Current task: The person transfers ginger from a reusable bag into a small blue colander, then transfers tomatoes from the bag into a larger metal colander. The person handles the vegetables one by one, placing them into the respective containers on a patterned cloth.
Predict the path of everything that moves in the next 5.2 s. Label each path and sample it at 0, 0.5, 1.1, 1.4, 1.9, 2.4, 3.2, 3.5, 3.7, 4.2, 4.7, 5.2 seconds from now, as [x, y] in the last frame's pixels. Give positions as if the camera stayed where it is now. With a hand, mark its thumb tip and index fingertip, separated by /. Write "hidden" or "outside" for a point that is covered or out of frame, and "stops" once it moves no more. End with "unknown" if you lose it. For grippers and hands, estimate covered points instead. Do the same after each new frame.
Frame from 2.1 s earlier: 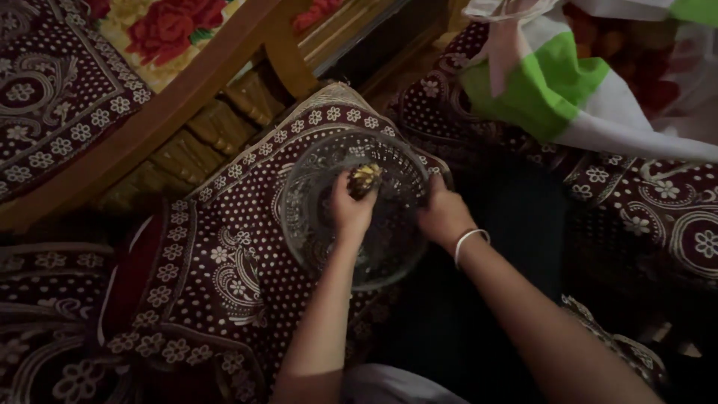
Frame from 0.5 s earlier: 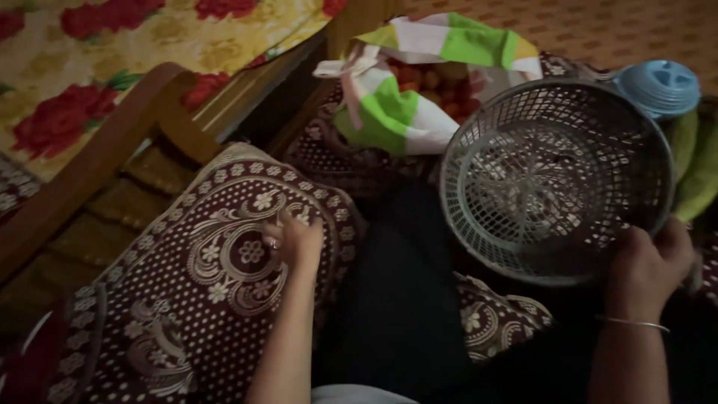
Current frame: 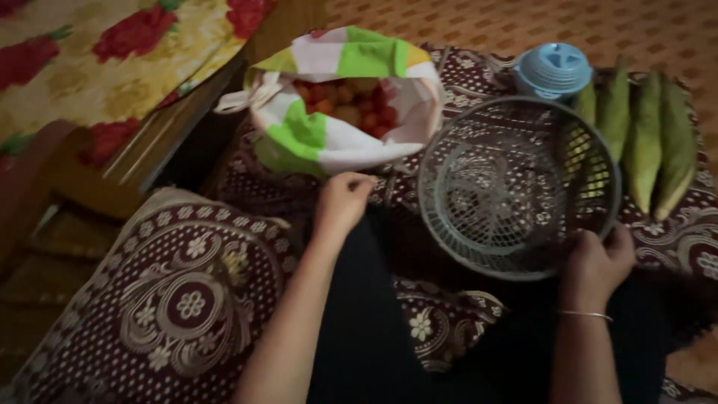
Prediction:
large gray colander: [519, 187] [493, 164] [495, 160] [494, 158] [506, 154] stops
left hand: [374, 177]/[370, 176] [433, 186]/[417, 162] [433, 192]/[432, 153] [429, 191]/[424, 150] [430, 189]/[416, 157] [425, 188]/[419, 159] [395, 173]/[397, 161] [384, 164]/[378, 141] [385, 161]/[370, 146] [351, 130]/[350, 122] [336, 129]/[336, 131] [348, 145]/[332, 125]
right hand: [583, 232]/[587, 220] [558, 195]/[570, 187] [551, 191]/[575, 179] [542, 191]/[573, 178] [510, 203]/[535, 185] [487, 213]/[502, 193] [491, 215]/[500, 196] [494, 212]/[498, 198] [495, 210]/[497, 198] [495, 210]/[495, 199] [444, 155]/[441, 141] [390, 131]/[387, 115]

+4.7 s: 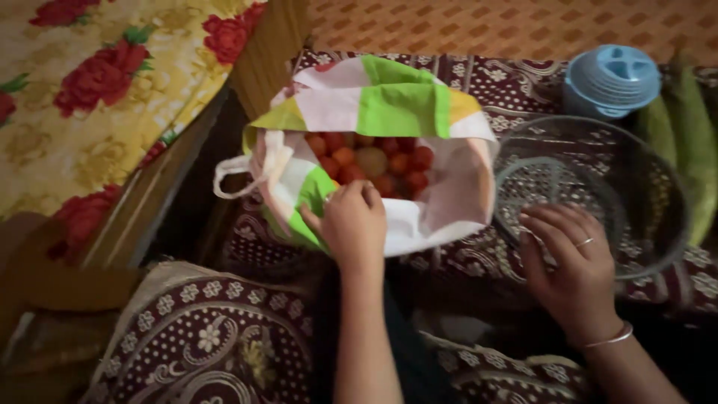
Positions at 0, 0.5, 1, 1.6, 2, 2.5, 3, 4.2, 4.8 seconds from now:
orange-red oval tomato: hidden hidden hidden [427, 191] [490, 197] [576, 230] [538, 242] hidden [540, 234]
left hand: [368, 188]/[366, 189] [385, 209]/[362, 184] [379, 205]/[373, 202] [384, 212]/[374, 207] [436, 200]/[420, 205] [440, 202]/[424, 195] [437, 204]/[418, 205] [388, 208]/[371, 192] [352, 201]/[346, 196]
right hand: [528, 235]/[525, 218] [438, 186]/[433, 167] [420, 199]/[416, 183] [441, 187]/[426, 174] [498, 205]/[490, 182] [562, 236]/[593, 217] [531, 244]/[536, 235] [497, 222]/[481, 203] [422, 219]/[398, 203]

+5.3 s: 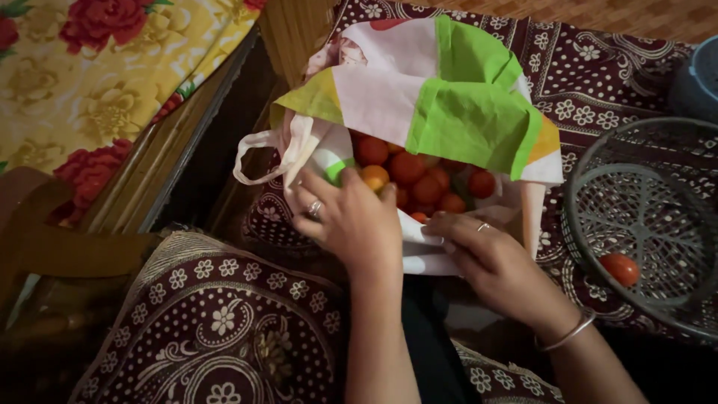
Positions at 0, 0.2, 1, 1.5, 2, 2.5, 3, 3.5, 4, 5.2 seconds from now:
yellow-orange tomato: [374, 177] [375, 178] [524, 237] [553, 234] [636, 235] [595, 241] [579, 249] [587, 247] [582, 245] [586, 252]
left hand: [392, 187]/[355, 180] [394, 187]/[360, 180] [533, 244]/[511, 219] [546, 239]/[528, 216] [547, 237]/[516, 223] [551, 238]/[515, 224] [547, 236]/[513, 220] [546, 234]/[509, 221] [542, 235]/[508, 224] [543, 219]/[505, 220]
right hand: [447, 250]/[430, 230] [449, 257]/[431, 233] [512, 262]/[530, 214] [582, 233]/[543, 233] [639, 249]/[658, 237] [594, 259]/[596, 229] [599, 254]/[583, 238] [620, 262]/[607, 243] [596, 252]/[583, 233] [598, 268]/[597, 232]

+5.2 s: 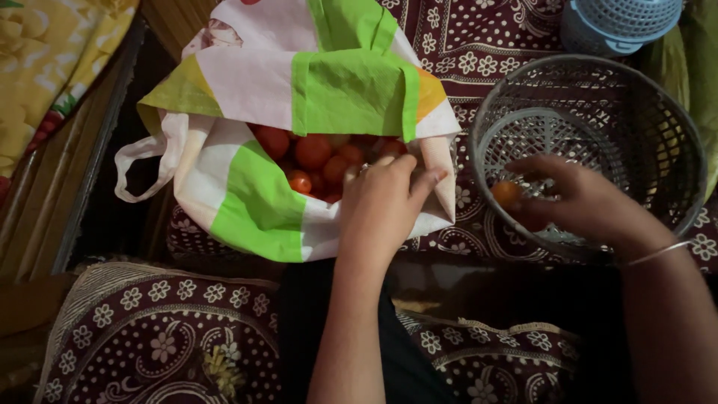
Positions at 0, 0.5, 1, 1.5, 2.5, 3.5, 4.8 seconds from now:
left hand: [444, 170]/[414, 178] [360, 176]/[354, 182] [287, 173]/[280, 171] [294, 171]/[284, 170] [303, 174]/[291, 167] [328, 171]/[293, 164] [322, 181]/[309, 171]
right hand: [514, 206]/[511, 172] [495, 186]/[491, 144] [441, 193]/[432, 169] [364, 174]/[356, 158] [344, 181]/[342, 150] [325, 185]/[324, 156] [350, 189]/[361, 152]

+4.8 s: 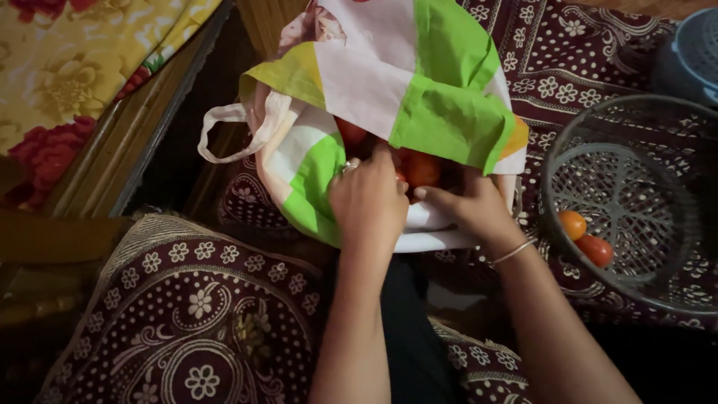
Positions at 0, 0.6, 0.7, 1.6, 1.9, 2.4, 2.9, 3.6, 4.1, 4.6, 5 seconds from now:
larger red tomato: [421, 169] [457, 187] [474, 197] [698, 287] [656, 279] [638, 281] [690, 259] stops
small red tomato: hidden [424, 167] [435, 174] [585, 265] [606, 256] [613, 246] [616, 245] outside [632, 274] [635, 285] [635, 285]
left hand: [400, 180]/[389, 168] [428, 184]/[429, 146] [436, 192]/[442, 152] [581, 273]/[580, 238] [595, 266]/[598, 234] [600, 260]/[601, 227] [599, 260]/[606, 230] [591, 262]/[601, 232] [591, 261]/[594, 241] [599, 253]/[603, 244] [532, 216]/[547, 204]
right hand: [422, 193]/[437, 158] [454, 200]/[469, 171] [473, 210]/[487, 175] [716, 291]/[692, 250] [628, 288]/[627, 256] [646, 279]/[631, 242] [658, 273]/[648, 235] [694, 277]/[707, 239] [617, 283]/[615, 267] [646, 272]/[641, 254] [593, 266]/[602, 252]

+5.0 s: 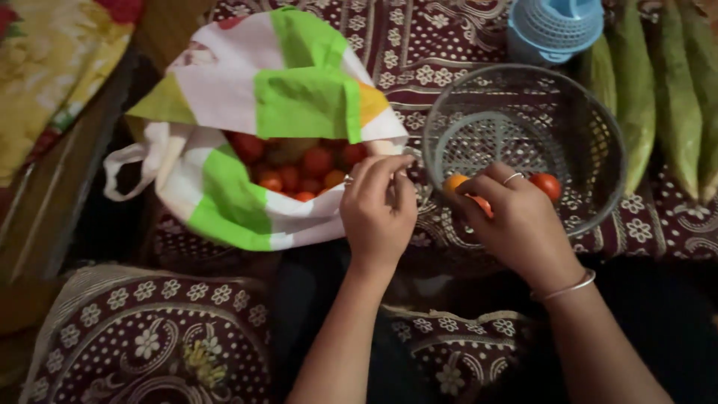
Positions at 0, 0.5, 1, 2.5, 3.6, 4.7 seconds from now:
small red tomato: hidden hidden hidden [504, 175] [446, 163] [431, 159]
left hand: [398, 174]/[405, 160] [315, 180]/[312, 164] [311, 184]/[314, 186] [435, 200]/[438, 173] [439, 193]/[434, 172] [304, 174]/[298, 172]
right hand: [461, 204]/[465, 191] [379, 217]/[378, 208] [340, 169]/[343, 144] [498, 183]/[501, 159] [451, 159]/[447, 152] [352, 167]/[340, 151]

